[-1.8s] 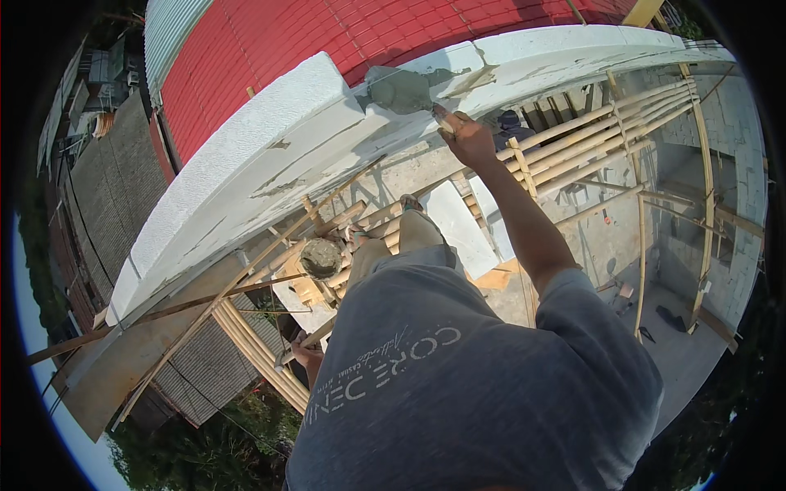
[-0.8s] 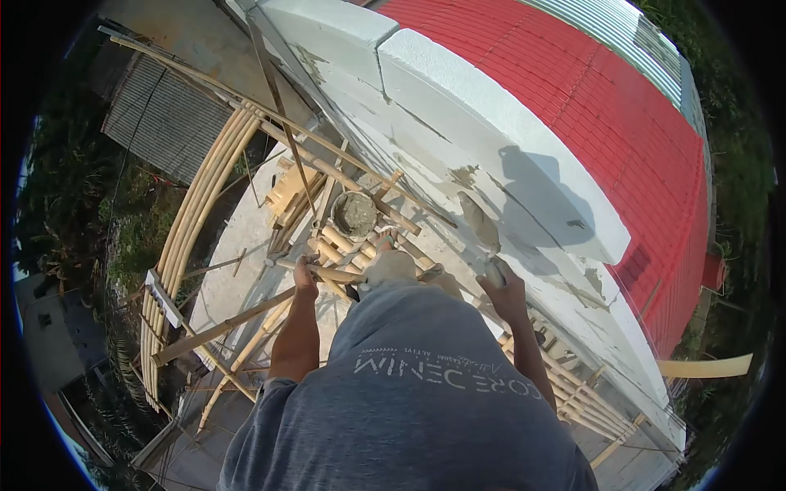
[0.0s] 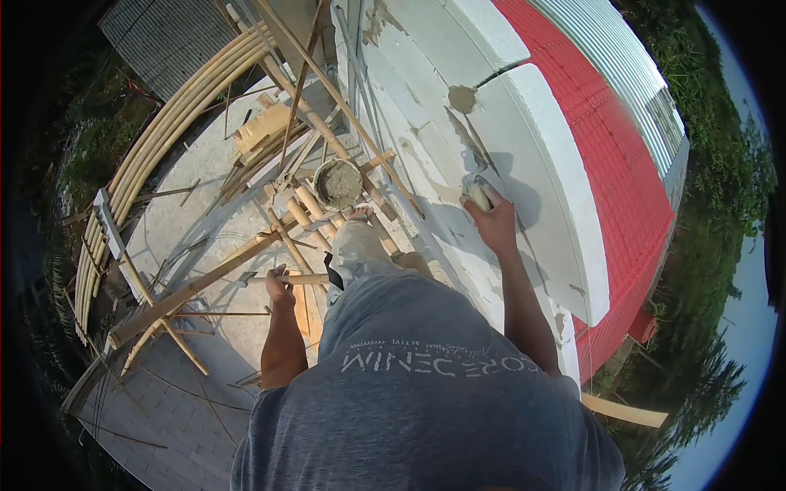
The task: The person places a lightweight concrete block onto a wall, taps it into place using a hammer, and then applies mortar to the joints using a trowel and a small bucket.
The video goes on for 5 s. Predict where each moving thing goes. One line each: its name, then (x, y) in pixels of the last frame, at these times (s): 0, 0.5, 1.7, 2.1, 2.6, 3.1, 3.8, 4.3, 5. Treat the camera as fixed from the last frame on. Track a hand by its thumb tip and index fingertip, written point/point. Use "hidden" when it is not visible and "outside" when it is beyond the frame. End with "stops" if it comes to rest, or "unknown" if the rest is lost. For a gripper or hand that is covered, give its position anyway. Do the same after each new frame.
mortar trowel: (473, 153) (474, 123) (474, 108) (509, 132) (487, 118) (512, 111) (516, 114) (500, 124) (450, 282)
wooden-handled hammer: (287, 279) (289, 259) (293, 262) (292, 262) (294, 261) (294, 259) (300, 260) (290, 257) (280, 124)
left hand: (271, 266)/(277, 261) (273, 240)/(279, 237) (274, 247)/(283, 243) (273, 248)/(282, 244) (276, 248)/(284, 247) (278, 247)/(284, 245) (281, 249)/(287, 246) (277, 245)/(284, 241) (337, 129)/(338, 130)
right hand: (465, 194)/(476, 181) (464, 168)/(474, 161) (454, 154)/(470, 143) (495, 179)/(495, 164) (472, 168)/(491, 155) (505, 156)/(505, 146) (492, 168)/(501, 158) (482, 176)/(495, 165) (429, 297)/(433, 299)

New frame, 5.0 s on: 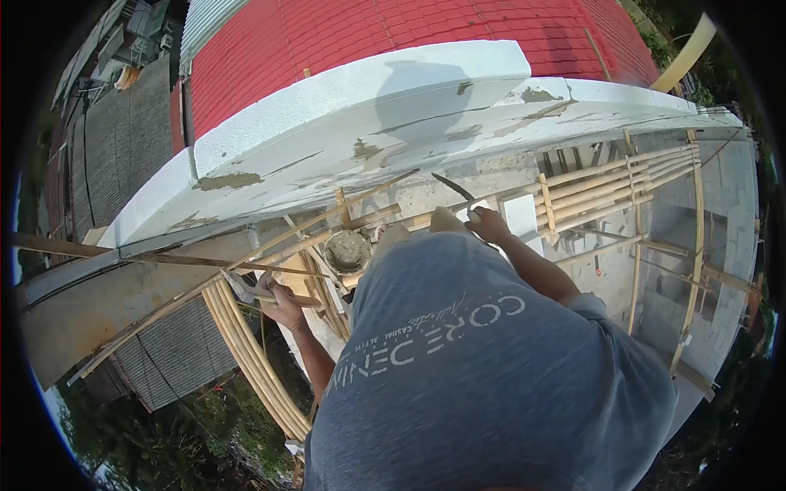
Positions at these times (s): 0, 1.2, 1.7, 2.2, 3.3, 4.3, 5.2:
mortar trowel: (462, 193) (497, 246) (502, 236) (496, 199) (426, 219) (444, 221) (454, 231)
wooden-handled hammer: (273, 296) (335, 71) (333, 81) (322, 82) stops
small mortar bucket: (348, 250) (348, 250) (348, 250) (348, 250) (349, 248) (427, 210) (466, 205)
left hand: (271, 274)/(273, 272) (340, 79)/(346, 57) (279, 86)/(272, 71) (289, 323)/(290, 318) (362, 240)/(367, 244) (431, 213)/(424, 225) (453, 203)/(448, 209)
right hand: (466, 222)/(474, 216) (478, 252)/(477, 258) (485, 242)/(484, 249) (501, 217)/(509, 216) (443, 228)/(444, 220) (464, 239)/(466, 233) (473, 247)/(468, 248)

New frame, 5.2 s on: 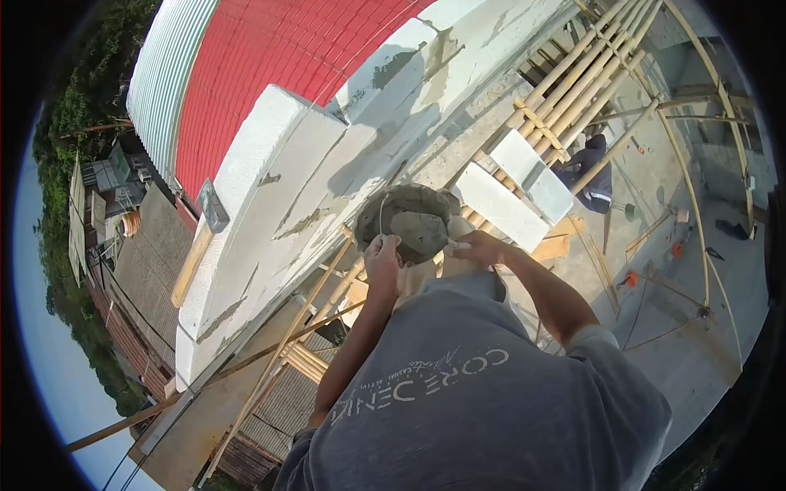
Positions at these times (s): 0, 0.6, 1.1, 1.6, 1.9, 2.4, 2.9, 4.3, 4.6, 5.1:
mortar trowel: (429, 236) (476, 20) outside outside (444, 15) (468, 47) outside (424, 217) (415, 104) (426, 49)
small mortar bucket: (407, 222) (393, 239) (393, 254) (392, 246) (393, 239) (394, 247) (398, 247) (393, 228) (388, 238) (388, 245)
left hand: (396, 225)/(392, 237) (375, 250)/(376, 258) (370, 270)/(371, 280) (378, 269)/(375, 270) (373, 257)/(372, 264) (375, 260)/(374, 269) (383, 272)/(382, 277) (387, 237)/(388, 243) (379, 246)/(380, 254) (375, 254)/(377, 260)
right hand: (453, 244)/(455, 240) (478, 47)/(460, 52) outside (474, 10)/(443, 12) (461, 29)/(432, 40) (485, 65)/(473, 82) (482, 30)/(493, 19) (455, 228)/(457, 217) (459, 133)/(462, 122) (473, 58)/(468, 40)

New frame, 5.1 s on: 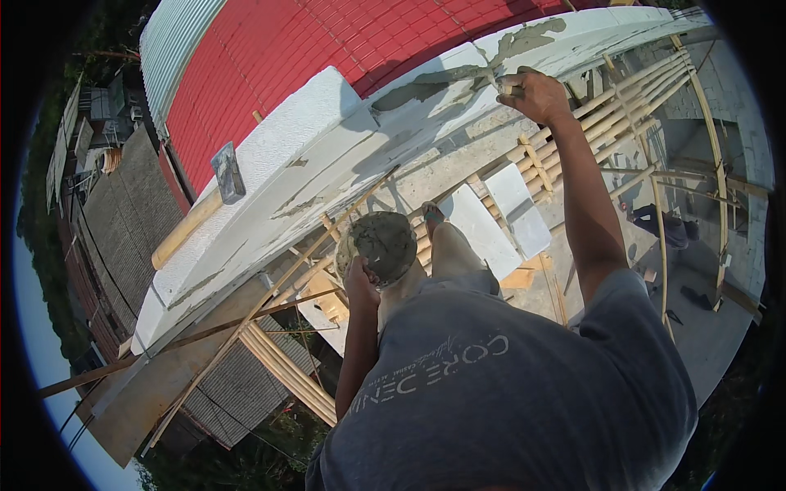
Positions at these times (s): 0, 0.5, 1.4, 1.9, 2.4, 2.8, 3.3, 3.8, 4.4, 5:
mortar trowel: (463, 75) (472, 141) (409, 229) (475, 64) (491, 78) (449, 200) (404, 224) (493, 112) (512, 61) (485, 112)
small mortar bucket: (376, 248) (381, 243) (385, 232) (384, 241) (385, 234) (390, 230) (398, 221) (395, 232) (388, 239) (400, 226)
left hand: (361, 254)/(363, 261) (366, 253)/(363, 261) (380, 242)/(380, 250) (376, 249)/(373, 255) (370, 246)/(368, 253) (382, 239)/(378, 245) (402, 233)/(394, 242) (390, 243)/(386, 249) (378, 248)/(376, 254) (388, 241)/(385, 248)
right hand: (503, 96)/(503, 78) (479, 168)/(489, 161) (435, 236)/(449, 244) (512, 95)/(516, 85) (502, 109)/(509, 101) (462, 227)/(467, 222) (418, 228)/(427, 235) (503, 153)/(503, 147) (525, 94)/(535, 91) (481, 135)/(488, 135)

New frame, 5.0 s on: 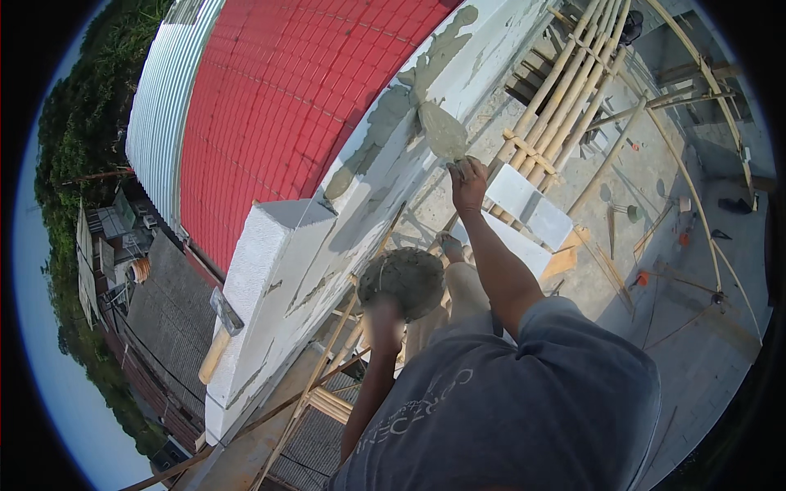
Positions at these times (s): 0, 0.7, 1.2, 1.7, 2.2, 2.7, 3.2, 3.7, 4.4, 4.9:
mortar trowel: (446, 137) (424, 261) (435, 206) (493, 32) (465, 210) (422, 271) (417, 250) (351, 211) (419, 283) (412, 282)
small mortar bucket: (402, 284) (410, 268) (403, 270) (398, 285) (403, 278) (404, 278) (385, 296) (374, 316) (394, 294) (402, 279)
left hand: (395, 301)/(393, 308) (417, 283)/(413, 294) (395, 284)/(393, 289) (391, 297)/(387, 302) (396, 293)/(394, 297) (409, 296)/(404, 306) (371, 313)/(372, 318) (361, 331)/(362, 338) (382, 310)/(379, 317) (394, 296)/(392, 300)
right hand: (450, 163)/(457, 160) (428, 269)/(441, 268) (463, 224)/(461, 232) (504, 56)/(512, 52) (474, 246)/(479, 242) (431, 282)/(445, 286) (434, 283)/(440, 282) (378, 283)/(382, 262) (433, 309)/(438, 293) (429, 314)/(440, 307)

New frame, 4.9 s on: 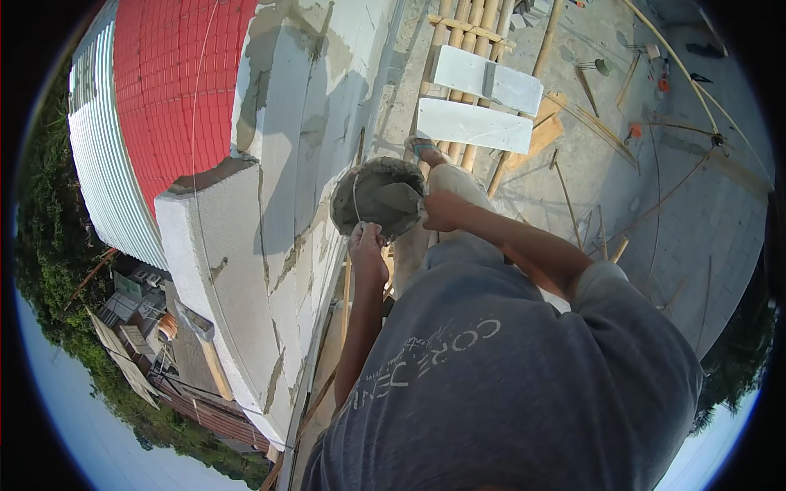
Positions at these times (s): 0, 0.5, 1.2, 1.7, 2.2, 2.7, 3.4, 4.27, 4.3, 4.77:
mortar trowel: (400, 200) (395, 203) (474, 39) (474, 39) (474, 39) (474, 39) (474, 39) (474, 39) (474, 39) hidden
small mortar bucket: (378, 199) (384, 202) (432, 114) (476, 36) (465, 34) (455, 38) stops
long white concrete block: (474, 125) (474, 125) (474, 125) (474, 125) (474, 125) (474, 125) (467, 138) (469, 180) (468, 177) (434, 83)
left hand: (372, 219)/(372, 224) (384, 208)/(382, 215) (434, 103)/(430, 105) (473, 10)/(469, 15) (465, 13)/(463, 17) (423, 37)/(407, 36) (403, 119)/(405, 123) (360, 208)/(342, 193) (359, 209)/(341, 194) (328, 177)/(307, 173)
right hand: (421, 223)/(432, 210) (433, 207)/(441, 191) (476, 254)/(473, 256) (465, 248)/(462, 249) (462, 220)/(458, 222) (523, 150)/(526, 163) (545, 144)/(542, 148) (610, 153)/(594, 148) (610, 146)/(595, 141) (558, 3)/(548, 13)

